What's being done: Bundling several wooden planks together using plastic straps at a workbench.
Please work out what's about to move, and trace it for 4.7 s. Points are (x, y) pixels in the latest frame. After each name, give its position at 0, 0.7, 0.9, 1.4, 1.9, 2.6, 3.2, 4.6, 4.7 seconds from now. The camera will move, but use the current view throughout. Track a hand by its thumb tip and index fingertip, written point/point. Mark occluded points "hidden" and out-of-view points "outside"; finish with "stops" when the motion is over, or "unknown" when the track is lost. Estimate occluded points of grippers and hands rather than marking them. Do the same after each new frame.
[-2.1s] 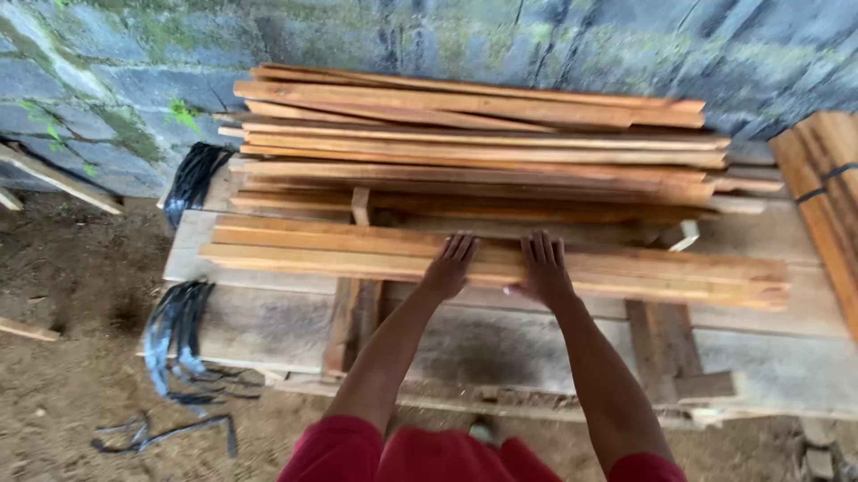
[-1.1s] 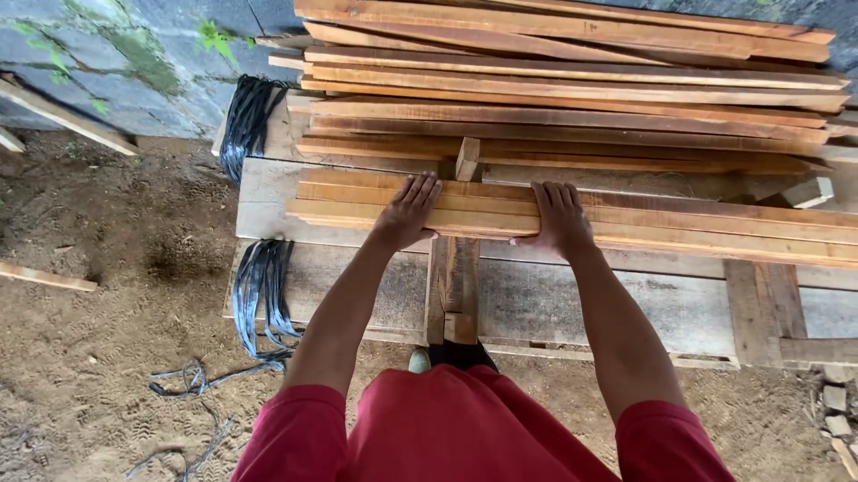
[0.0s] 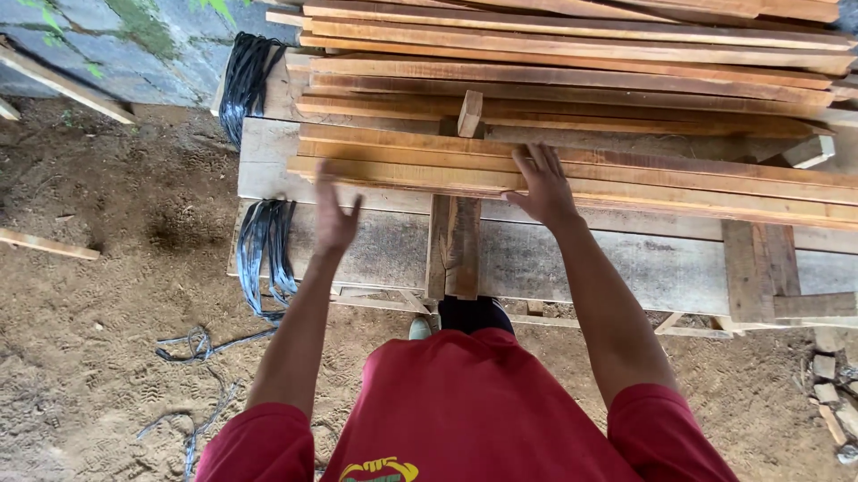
pale yellow stack of wooden planks: (593, 190) (592, 193) (595, 191) (587, 188) stops
tan stack of wooden planks: (593, 173) (592, 174) (596, 174) (587, 171) (579, 169) (582, 170) (577, 165) (583, 169) (583, 168)
left hand: (364, 193)/(333, 158) (322, 194)/(279, 162) (321, 195)/(280, 161) (318, 191)/(291, 157) (320, 193)/(294, 157) (310, 183)/(292, 155) (296, 184)/(281, 138) (309, 154)/(315, 156) (308, 155)/(311, 162)
right hand: (508, 199)/(513, 152) (496, 192)/(500, 174) (498, 191)/(500, 173) (504, 188)/(505, 171) (511, 187)/(510, 173) (505, 182)/(508, 169) (492, 172)/(496, 150) (507, 169)/(514, 153) (505, 171)/(512, 149)

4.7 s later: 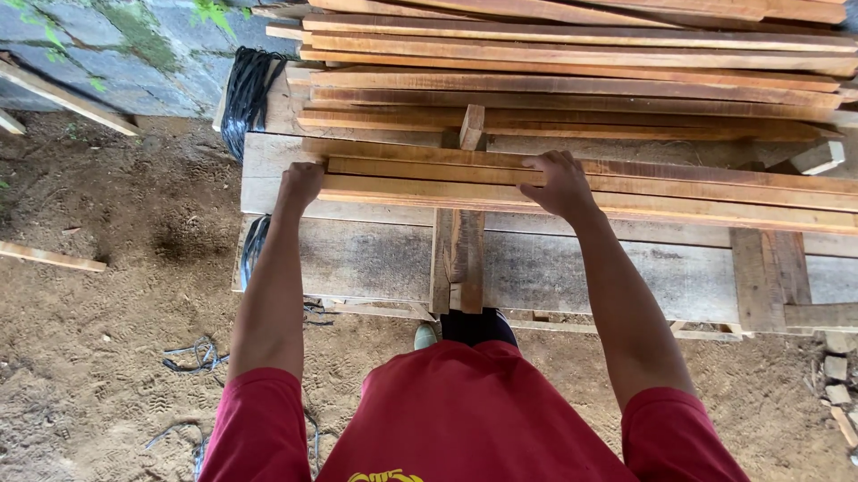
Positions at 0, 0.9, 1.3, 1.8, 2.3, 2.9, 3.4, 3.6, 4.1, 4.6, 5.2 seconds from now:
left hand: (317, 175)/(320, 181) (329, 160)/(326, 174) (322, 165)/(327, 176) (330, 165)/(326, 165) (338, 163)/(337, 170) (320, 161)/(323, 168) (329, 167)/(328, 169) (328, 166)/(323, 164) (308, 166)/(311, 157) (309, 162)/(315, 157) (311, 164)/(314, 165)
right hand: (520, 189)/(527, 167) (512, 180)/(516, 173) (511, 182)/(513, 172) (512, 185)/(512, 173) (511, 184)/(509, 163) (507, 183)/(504, 169) (505, 184)/(501, 176) (505, 184)/(500, 179) (498, 174)/(506, 149) (500, 169)/(508, 154) (507, 171)/(513, 156)

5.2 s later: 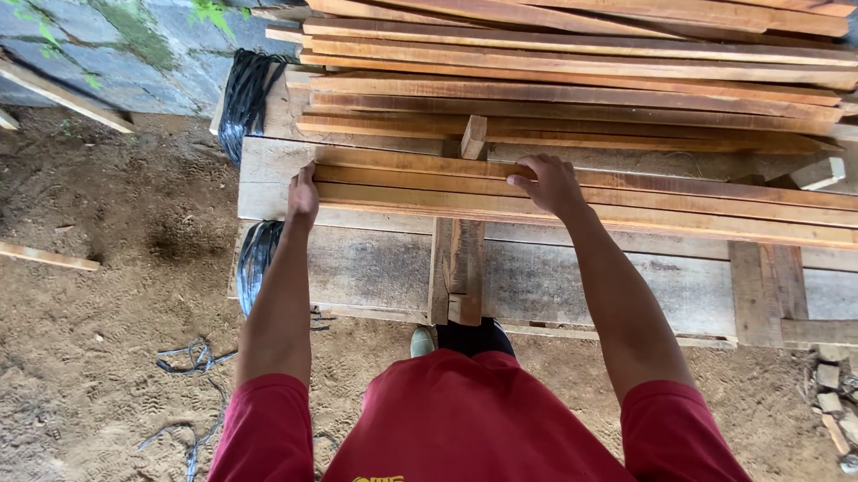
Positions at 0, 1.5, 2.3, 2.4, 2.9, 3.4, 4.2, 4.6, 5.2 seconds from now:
pale yellow stack of wooden planks: (597, 214) (604, 208) (622, 202) (623, 201) (596, 198) (601, 199) (613, 198) (601, 197) (593, 205)
tan stack of wooden planks: (597, 197) (607, 187) (628, 183) (629, 181) (601, 179) (607, 180) (617, 185) stops
reddish-brown stack of wooden planks: (594, 179) (610, 172) (632, 168) (634, 164) (606, 162) (612, 165) (619, 169) stops
left hand: (311, 168)/(314, 168) (440, 211)/(447, 158) (505, 199)/(527, 153) (505, 202)/(527, 150) (492, 205)/(521, 151) (491, 205)/(515, 154) (542, 208)/(530, 172) (515, 187)/(492, 204) (504, 189)/(492, 205)
right hand: (510, 179)/(516, 164) (517, 219)/(520, 156) (542, 215)/(546, 151) (552, 213)/(557, 151) (666, 221)/(682, 163) (694, 224)/(706, 168) (689, 232)/(709, 166) (768, 212)/(749, 227) (753, 201)/(727, 214)

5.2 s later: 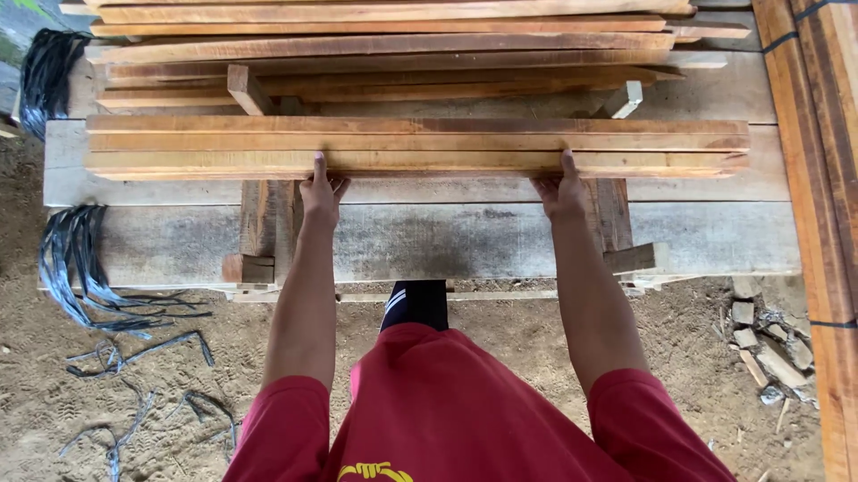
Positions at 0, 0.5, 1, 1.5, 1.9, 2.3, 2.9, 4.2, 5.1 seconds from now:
pale yellow stack of wooden planks: (418, 163) (417, 189) (415, 229) (418, 236) (416, 234) (419, 230) (424, 227) (415, 237) (406, 244)
left hand: (316, 155)/(324, 173) (314, 188)/(322, 202) (308, 233)/(313, 243) (312, 241)/(319, 248) (327, 235)/(296, 247) (337, 254)/(335, 227) (420, 242)/(420, 219) (322, 249)/(288, 232) (294, 122)/(301, 146)
right hand: (569, 145)/(563, 161) (573, 176)/(567, 189) (574, 223)/(574, 230) (575, 229)/(571, 241) (550, 235)/(568, 241) (553, 246)/(555, 229) (456, 242)/(454, 224) (548, 252)/(570, 235) (563, 121)/(544, 159)

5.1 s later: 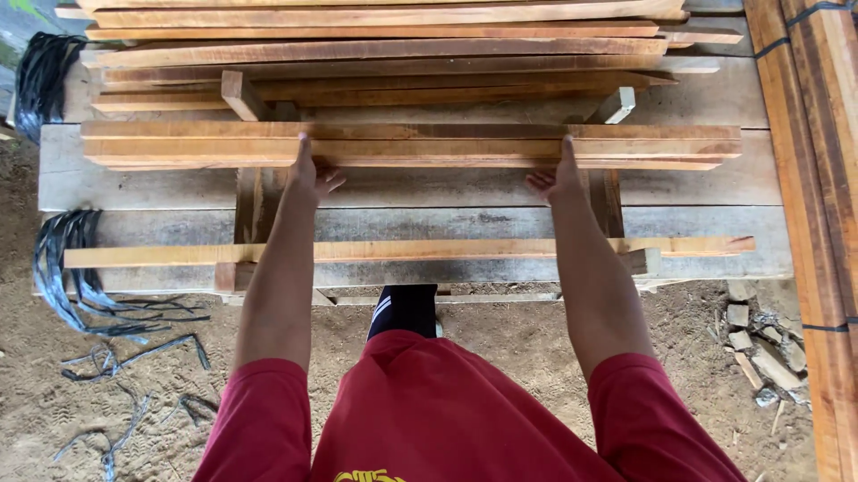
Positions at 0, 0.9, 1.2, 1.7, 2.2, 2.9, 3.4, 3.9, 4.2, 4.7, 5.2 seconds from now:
tan stack of wooden planks: (413, 149) (417, 175) (418, 180) (417, 186) (422, 225) (417, 248) (415, 243) (416, 240) (417, 236) (422, 241) (408, 227)
left hand: (304, 134)/(310, 157) (304, 161)/(310, 183) (311, 165)/(307, 167) (345, 178)/(332, 180) (344, 216)/(329, 226) (357, 250)/(329, 247) (402, 274)/(394, 237) (302, 276)/(293, 237) (302, 274)/(295, 236) (317, 282)/(299, 238) (337, 186)/(338, 172)
right hand: (573, 131)/(552, 168) (572, 158)/(564, 181) (576, 156)/(574, 159) (531, 177)/(546, 191) (533, 211)/(549, 225) (520, 268)/(542, 240) (452, 279)/(450, 238) (562, 272)/(569, 233) (561, 267)/(572, 231) (563, 276)/(571, 232) (528, 187)/(533, 154)

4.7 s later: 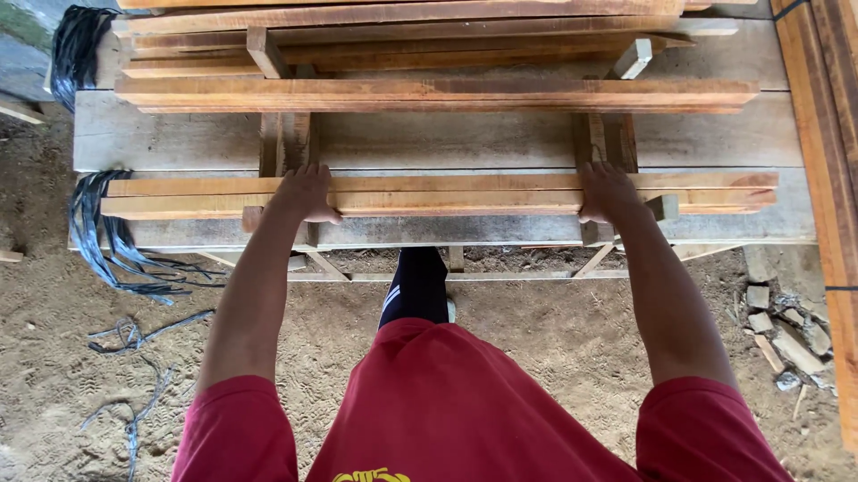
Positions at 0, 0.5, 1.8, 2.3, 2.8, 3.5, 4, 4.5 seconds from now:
pale yellow stack of wooden planks: (438, 202) (427, 184) stops
tan stack of wooden planks: (442, 183) (429, 164) stops
reddish-brown stack of wooden planks: (437, 92) (437, 92) (430, 99) (427, 116) (424, 135) (426, 145) (431, 154) (428, 145)
left hand: (341, 222)/(323, 181) (362, 122)/(361, 112) (356, 118)/(353, 96) (370, 132)/(352, 115) (358, 121)/(352, 142) (349, 131)/(348, 138) (427, 153)/(420, 155) (345, 139)/(334, 145)
right hand: (580, 217)/(588, 175) (547, 124)/(552, 93) (538, 109)/(540, 93) (532, 140)/(540, 108) (523, 112)/(535, 125) (531, 130)/(542, 146) (443, 146)/(458, 155) (533, 138)/(549, 145)

